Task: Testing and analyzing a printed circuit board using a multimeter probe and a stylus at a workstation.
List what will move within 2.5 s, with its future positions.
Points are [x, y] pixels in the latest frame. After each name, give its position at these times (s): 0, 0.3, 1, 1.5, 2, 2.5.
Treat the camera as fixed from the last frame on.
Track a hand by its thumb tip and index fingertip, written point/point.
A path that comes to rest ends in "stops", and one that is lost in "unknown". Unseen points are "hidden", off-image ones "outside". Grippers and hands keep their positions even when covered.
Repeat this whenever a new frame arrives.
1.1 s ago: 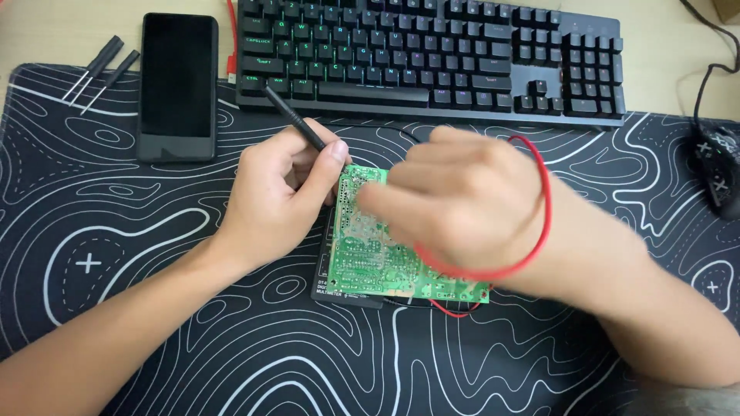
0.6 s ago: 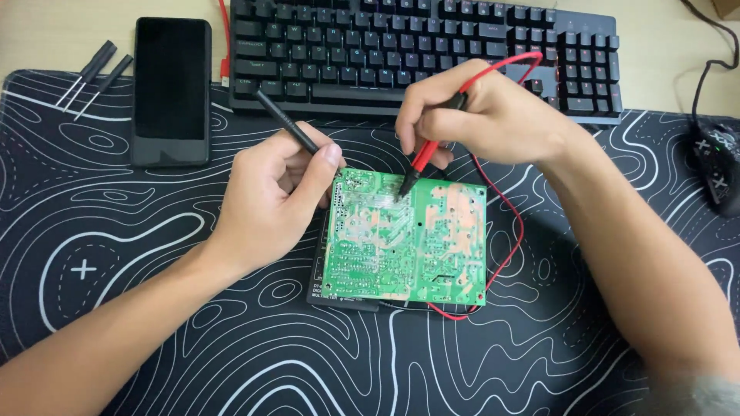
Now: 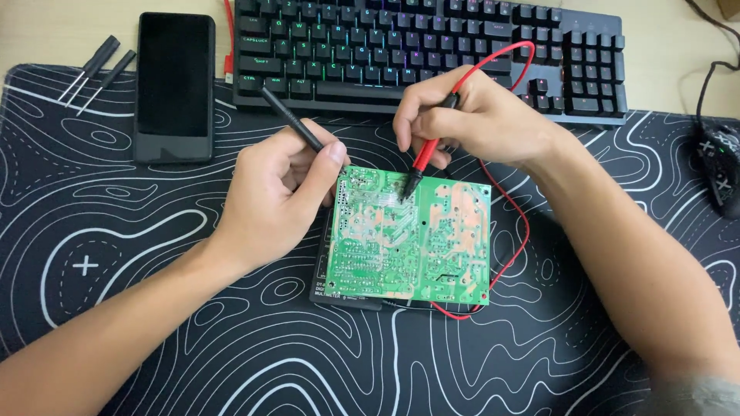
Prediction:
red multimeter probe with lead: [431, 144] [434, 141] [442, 131] [441, 132] [440, 131] [450, 145]
right hand: [421, 131]/[408, 152] [422, 125]/[410, 143] [428, 111]/[414, 129] [425, 112]/[412, 131] [416, 115]/[400, 129] [443, 136]/[425, 154]

